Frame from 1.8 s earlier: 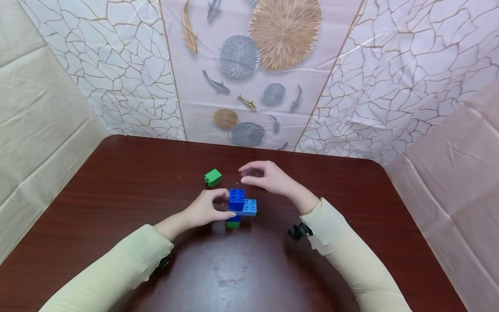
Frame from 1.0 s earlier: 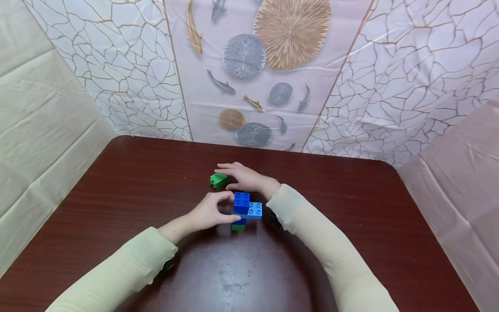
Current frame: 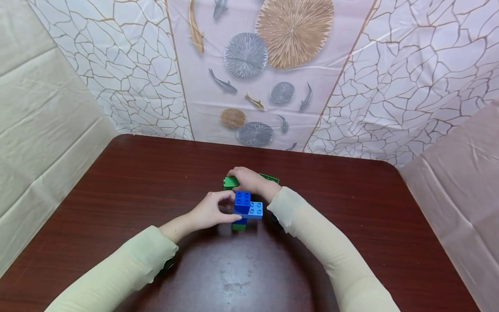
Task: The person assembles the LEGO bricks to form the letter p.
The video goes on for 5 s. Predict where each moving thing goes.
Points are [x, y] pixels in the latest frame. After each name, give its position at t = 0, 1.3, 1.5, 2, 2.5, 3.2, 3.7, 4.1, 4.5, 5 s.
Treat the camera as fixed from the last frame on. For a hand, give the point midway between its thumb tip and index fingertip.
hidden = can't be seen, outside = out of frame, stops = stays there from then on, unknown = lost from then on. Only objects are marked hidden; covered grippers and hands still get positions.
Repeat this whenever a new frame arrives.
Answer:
blue and green LEGO stack: [242, 211] [242, 211] [242, 212] [242, 210] [241, 206] [242, 201] stops
small square green LEGO brick: [230, 183] [247, 171] [251, 171] [260, 171] [264, 177] [263, 189] [262, 191] stops
left hand: [243, 211] [248, 209] [251, 207] [252, 209] [252, 204] stops
right hand: [234, 184] [252, 172] [254, 172] [263, 171] [265, 177] [265, 189] stops

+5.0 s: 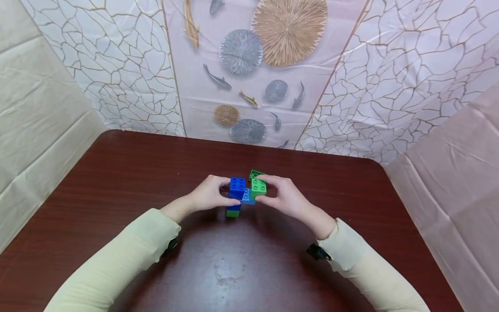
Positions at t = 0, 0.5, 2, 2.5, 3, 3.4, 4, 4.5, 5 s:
long green LEGO brick: [257, 174] [257, 174] [257, 174] [257, 174] [261, 174] [264, 168] [269, 164] [276, 163] [283, 159]
right hand: [259, 188] [258, 188] [271, 181] [272, 178] [270, 179] [273, 172] [274, 165] [275, 162] [280, 161]

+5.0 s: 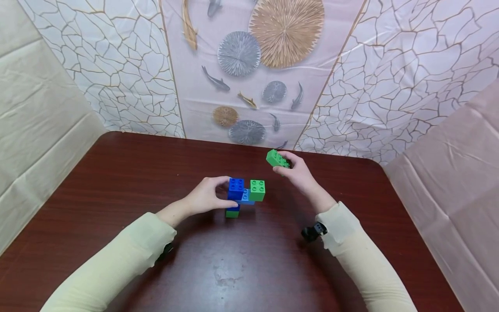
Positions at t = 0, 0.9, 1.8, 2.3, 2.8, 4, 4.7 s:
long green LEGO brick: [278, 159] [263, 163] [244, 178] stops
right hand: [278, 161] [265, 164] [245, 180] [246, 181] [246, 182] [241, 177] [242, 179]

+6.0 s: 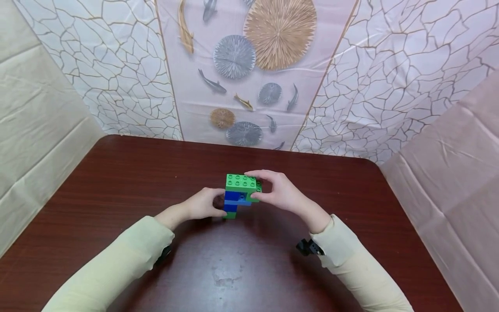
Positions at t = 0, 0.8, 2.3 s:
blue and green LEGO stack: [232, 202] [242, 187] [240, 196]
small square green LEGO brick: [254, 194] [264, 177] [256, 181]
long green LEGO brick: [241, 183] [253, 159] [245, 171]
right hand: [253, 186] [267, 161] [260, 172]

